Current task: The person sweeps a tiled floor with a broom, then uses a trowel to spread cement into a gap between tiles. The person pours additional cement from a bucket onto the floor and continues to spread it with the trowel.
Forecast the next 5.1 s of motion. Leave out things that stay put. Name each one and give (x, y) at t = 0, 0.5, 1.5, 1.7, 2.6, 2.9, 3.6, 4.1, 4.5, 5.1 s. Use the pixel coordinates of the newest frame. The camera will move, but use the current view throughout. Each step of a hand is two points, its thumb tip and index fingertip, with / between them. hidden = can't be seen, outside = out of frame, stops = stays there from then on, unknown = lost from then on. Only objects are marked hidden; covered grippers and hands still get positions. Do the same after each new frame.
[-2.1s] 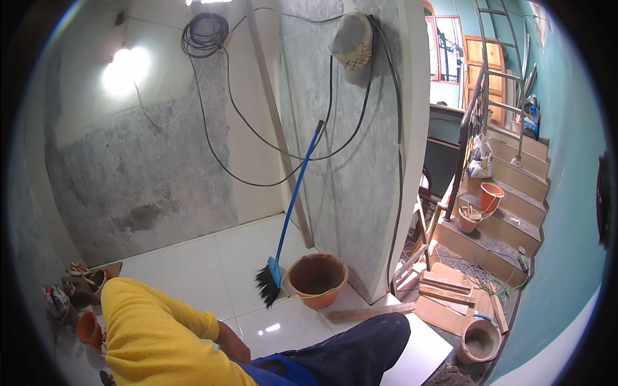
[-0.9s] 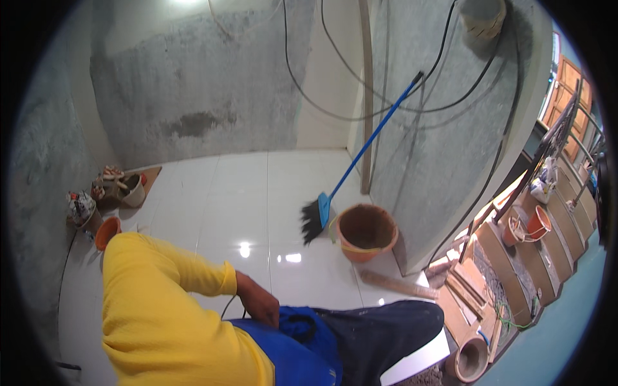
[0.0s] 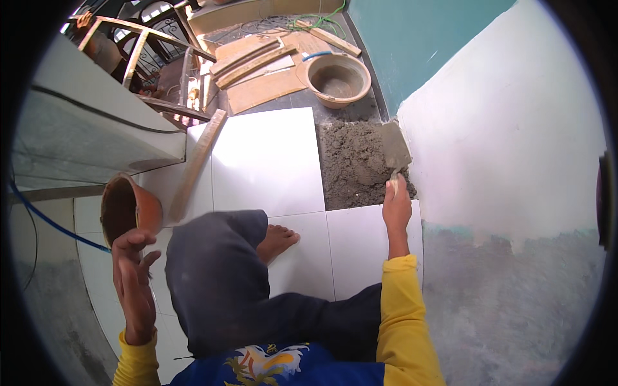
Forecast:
metal trowel with wooden handle: (396, 152) (352, 178) (348, 170) (317, 159) (368, 176) (354, 183) (363, 184) (397, 156) (391, 167) (390, 176)
left hand: (143, 263)/(147, 246) (214, 310)/(214, 227) (184, 303)/(187, 224) (186, 300)/(193, 223) (163, 288)/(174, 216) (165, 286)/(175, 215) (159, 293)/(173, 219) (153, 280)/(170, 216) (162, 261)/(180, 202) (167, 256)/(189, 199)
right hand: (386, 185)/(396, 178) (356, 201)/(364, 195) (334, 201)/(347, 191) (315, 190)/(327, 182) (367, 203)/(375, 195) (353, 211)/(361, 204) (347, 215)/(358, 209) (386, 181)/(383, 184) (387, 185)/(377, 188) (385, 189)/(376, 192)

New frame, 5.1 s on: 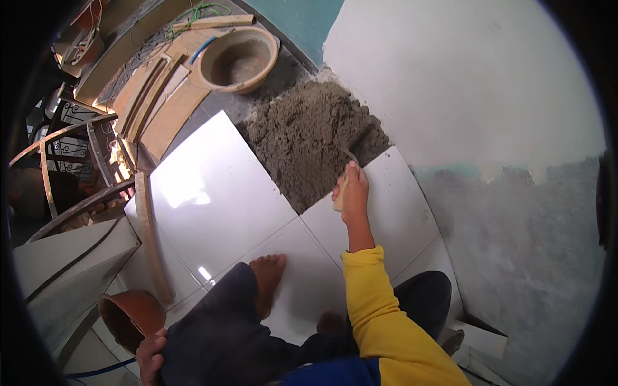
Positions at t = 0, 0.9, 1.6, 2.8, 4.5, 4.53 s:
metal trowel with wooden handle: (353, 141) (356, 147) (357, 107) (360, 105) (282, 135) (286, 128)
left hand: outside/(152, 350) outside/(152, 352) outside/(162, 345) (205, 385)/(191, 328) (254, 94)/(257, 104) (252, 90)/(255, 102)
right hand: (355, 159)/(346, 167) (359, 164)/(349, 171) (363, 123)/(354, 128) (363, 138)/(372, 131) (289, 162)/(301, 152) (288, 159)/(301, 150)

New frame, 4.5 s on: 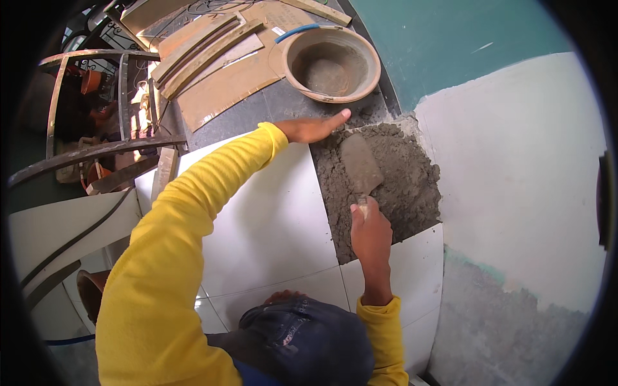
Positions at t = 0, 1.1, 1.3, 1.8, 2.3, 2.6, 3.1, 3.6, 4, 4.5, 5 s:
metal trowel with wooden handle: (362, 170) (336, 161) (338, 164) (351, 178) (404, 200) (414, 167) (408, 161) (399, 172) (392, 164) (370, 165) (421, 178)
left hand: (351, 116)/(334, 119) (323, 85)/(316, 125) (329, 89)/(316, 128) (335, 105)/(316, 132) (339, 104)/(323, 119) (378, 100)/(372, 118) (378, 96)/(374, 118) (380, 98)/(380, 120) (377, 98)/(370, 98) (378, 108)/(373, 125) (395, 100)/(393, 119)
right hand: (354, 206)/(367, 198) (337, 196)/(349, 190) (336, 199)/(347, 194) (352, 215)/(364, 207) (396, 235)/(402, 229) (401, 194)/(409, 194) (389, 184)/(395, 189) (380, 194)/(387, 197) (379, 193)/(387, 191) (368, 202)/(380, 188) (411, 203)/(417, 200)

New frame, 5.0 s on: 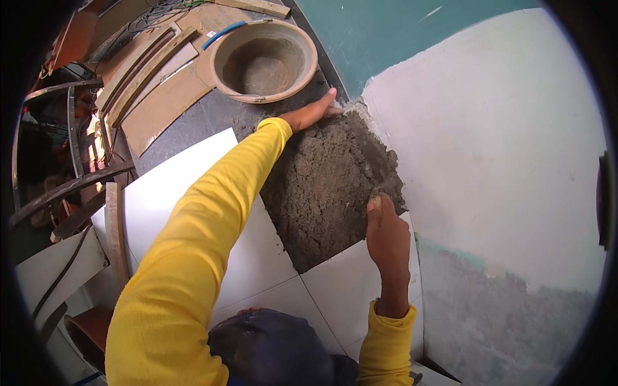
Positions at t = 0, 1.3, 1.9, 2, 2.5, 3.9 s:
metal trowel with wooden handle: (378, 174) (334, 172) (351, 163) (351, 155) (376, 140) (388, 134)
left hand: (338, 92)/(342, 112) (320, 97)/(326, 117) (329, 119)/(322, 129) (331, 126)/(324, 128) (306, 116)/(310, 107) (292, 210)/(295, 194)
right hand: (368, 203)/(377, 197) (332, 214)/(339, 204) (357, 198)/(351, 196) (359, 185)/(352, 185) (373, 181)/(382, 167) (394, 162)/(398, 158)

